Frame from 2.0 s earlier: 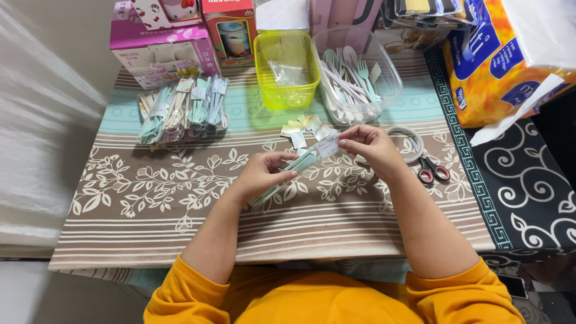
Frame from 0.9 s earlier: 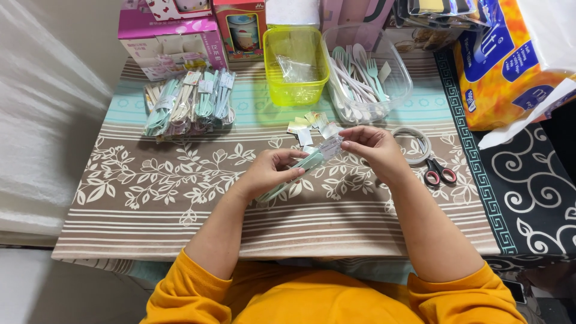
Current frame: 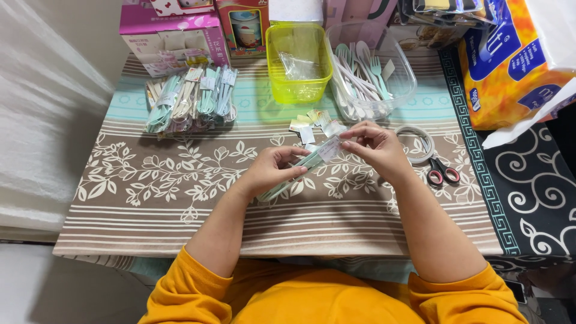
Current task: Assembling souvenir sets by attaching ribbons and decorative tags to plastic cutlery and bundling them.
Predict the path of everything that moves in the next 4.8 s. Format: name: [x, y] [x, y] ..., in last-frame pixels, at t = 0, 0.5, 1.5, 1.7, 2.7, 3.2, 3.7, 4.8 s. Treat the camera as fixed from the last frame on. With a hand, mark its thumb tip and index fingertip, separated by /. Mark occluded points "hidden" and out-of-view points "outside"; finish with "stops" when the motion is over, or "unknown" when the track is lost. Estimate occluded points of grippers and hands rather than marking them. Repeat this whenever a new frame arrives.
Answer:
bagged mint-green cutlery set: [304, 164] [304, 163] [308, 166] [307, 166] [306, 161] [308, 156] [307, 152] [294, 139]
left hand: [305, 171]/[310, 154] [304, 169]/[309, 152] [308, 175]/[311, 158] [307, 173]/[311, 159] [306, 168]/[309, 154] [305, 168]/[308, 150] [302, 163]/[304, 148] [294, 145]/[294, 131]
right hand: [342, 148]/[341, 137] [340, 151]/[340, 140] [345, 147]/[345, 144] [340, 156]/[339, 147] [347, 149]/[347, 139] [353, 134]/[355, 128] [357, 126]/[359, 119] [334, 149]/[331, 138]

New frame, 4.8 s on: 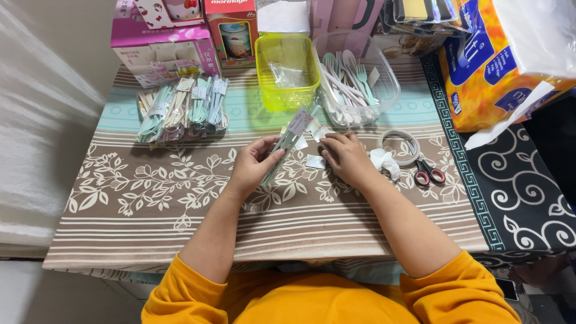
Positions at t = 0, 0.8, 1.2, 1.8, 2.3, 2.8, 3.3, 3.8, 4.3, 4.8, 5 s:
bagged mint-green cutlery set: [285, 144] [286, 142] [284, 139] [285, 138] [284, 137] [287, 140] [300, 164] [286, 169] hidden hidden hidden
roll of clear tape: [399, 148] [399, 148] [399, 148] [399, 148] [399, 148] [398, 146] [398, 144] [380, 145] [356, 152] [357, 151] [350, 155]
left hand: [285, 149]/[285, 136] [286, 150]/[286, 136] [285, 148]/[284, 133] [284, 149]/[282, 132] [283, 148]/[282, 133] [287, 150]/[286, 135] [294, 173]/[299, 159] [281, 174]/[280, 163] [325, 149]/[330, 137] [333, 160]/[340, 139] [333, 152]/[333, 149]
right hand: [324, 153]/[321, 142] [313, 162]/[306, 154] [307, 167]/[300, 155] [322, 152]/[322, 140] [348, 130]/[343, 125] [394, 157]/[392, 148] [393, 160]/[395, 155] [386, 156]/[382, 150] [388, 158]/[377, 159] [388, 155]/[373, 162] [379, 161]/[364, 166]

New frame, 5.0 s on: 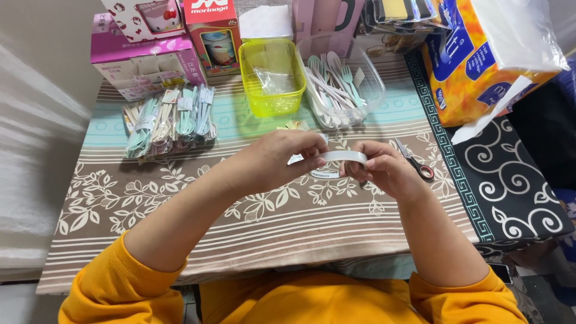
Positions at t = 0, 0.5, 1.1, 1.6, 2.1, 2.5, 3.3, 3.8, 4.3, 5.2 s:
roll of clear tape: [338, 163] [328, 172] [315, 174] [316, 177] [316, 179] [316, 178] [316, 176] [315, 180] stops
left hand: [322, 160]/[321, 157] [334, 168]/[332, 163] [320, 175]/[322, 168] [324, 180]/[323, 172] [324, 182]/[323, 175] stops
right hand: [368, 165]/[353, 170] [357, 170]/[334, 182] [331, 181]/[323, 189] [329, 184]/[323, 192] [332, 185]/[324, 192] [328, 187]/[321, 195] stops

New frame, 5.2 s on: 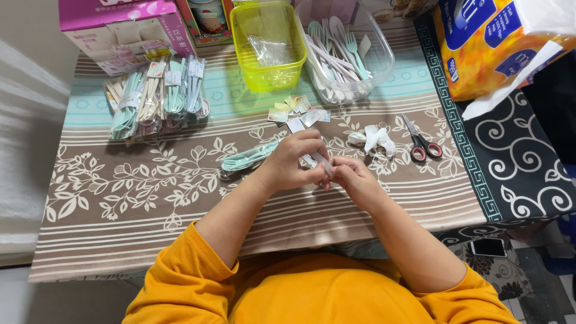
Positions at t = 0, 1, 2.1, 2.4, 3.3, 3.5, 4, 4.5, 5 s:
roll of clear tape: [320, 163] [319, 158] [332, 152] [333, 151] [332, 154] [329, 156] [327, 164] [327, 168] [327, 170]
left hand: [326, 166]/[324, 160] [321, 158]/[325, 151] [328, 154]/[325, 154] [337, 166]/[325, 153] [332, 156]/[331, 150] [327, 155]/[326, 153] [326, 144]/[325, 142] stops
right hand: [330, 169]/[326, 177] [331, 172]/[317, 165] [323, 171]/[318, 165] [327, 172]/[322, 162] [325, 173]/[318, 168] [324, 175]/[319, 171] [325, 176]/[319, 172] [328, 173]/[318, 172] [378, 158]/[379, 149]

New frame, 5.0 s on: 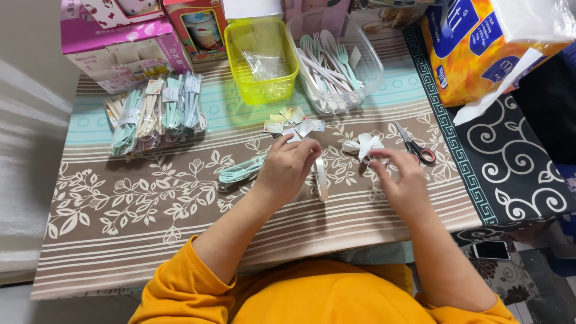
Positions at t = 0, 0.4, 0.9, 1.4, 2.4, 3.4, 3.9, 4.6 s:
roll of clear tape: [321, 179] [320, 183] [324, 187] [328, 190] [326, 193] [321, 180] [332, 150] [398, 127]
black and red scissors: [412, 147] [414, 148] [419, 158] [369, 183] [360, 182] [416, 150] stops
left hand: [317, 154]/[317, 150] [316, 156]/[316, 157] [326, 193]/[324, 165] [331, 200]/[332, 170] [328, 195]/[333, 170] [322, 181]/[304, 149] [306, 163]/[293, 138] [263, 143]/[306, 141]
right hand: [371, 165]/[371, 156] [416, 159]/[429, 163] [426, 170]/[411, 166] [387, 201]/[389, 179] [380, 199]/[388, 179] [421, 163]/[428, 159] [341, 181]/[337, 169] [324, 150]/[321, 141]

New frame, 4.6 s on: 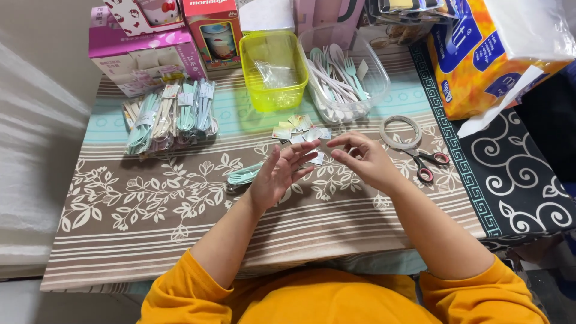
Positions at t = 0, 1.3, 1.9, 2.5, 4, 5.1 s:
bagged mint-green cutlery set: [261, 170] [313, 172] [315, 175] [318, 191] stops
left hand: [272, 144]/[313, 144] [314, 164]/[306, 138] [314, 154]/[308, 141] [321, 163]/[318, 155] [309, 170]/[304, 159] [316, 171]/[313, 161]
right hand: [331, 154]/[328, 145] [319, 155]/[333, 115] [319, 164]/[330, 123] [330, 164]/[345, 122] [334, 178]/[359, 140] [348, 173]/[364, 148]

